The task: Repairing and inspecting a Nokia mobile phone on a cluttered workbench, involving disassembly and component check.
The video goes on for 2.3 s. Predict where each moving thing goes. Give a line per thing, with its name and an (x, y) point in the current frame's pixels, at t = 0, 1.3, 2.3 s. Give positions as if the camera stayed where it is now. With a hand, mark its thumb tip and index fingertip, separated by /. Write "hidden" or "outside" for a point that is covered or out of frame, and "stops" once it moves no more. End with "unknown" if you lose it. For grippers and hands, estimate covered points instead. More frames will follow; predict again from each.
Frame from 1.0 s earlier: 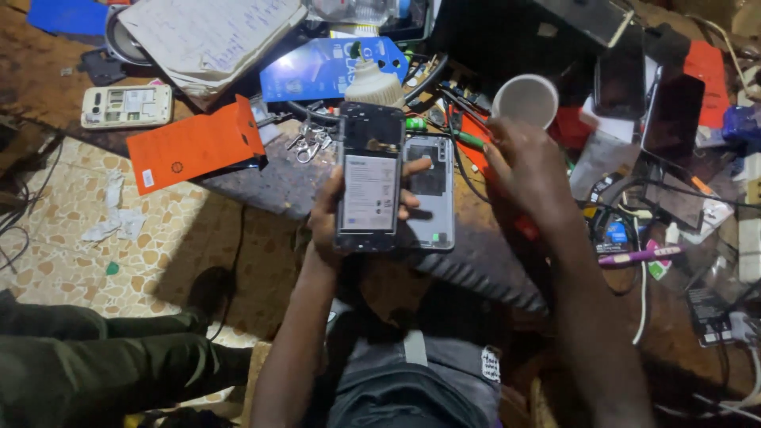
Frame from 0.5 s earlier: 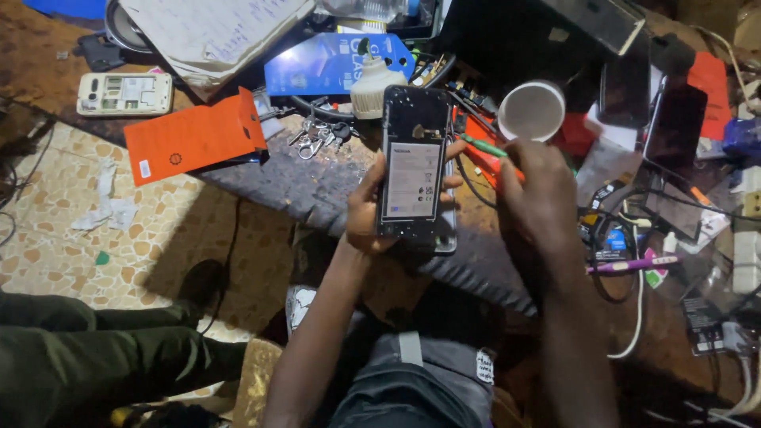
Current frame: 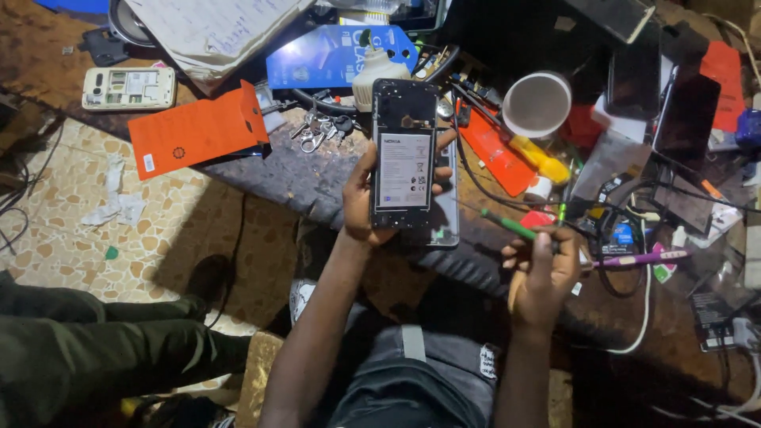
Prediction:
black Nokia phone with exposed battery: (403, 155) (404, 147) (408, 135)
green-handled screwdriver: (511, 225) (463, 251) (462, 218)
left hand: (372, 140)/(430, 128) (373, 143)/(430, 132) (386, 146)/(428, 123)
right hand: (546, 233)/(540, 230) (470, 261)/(482, 255) (476, 223)/(479, 219)

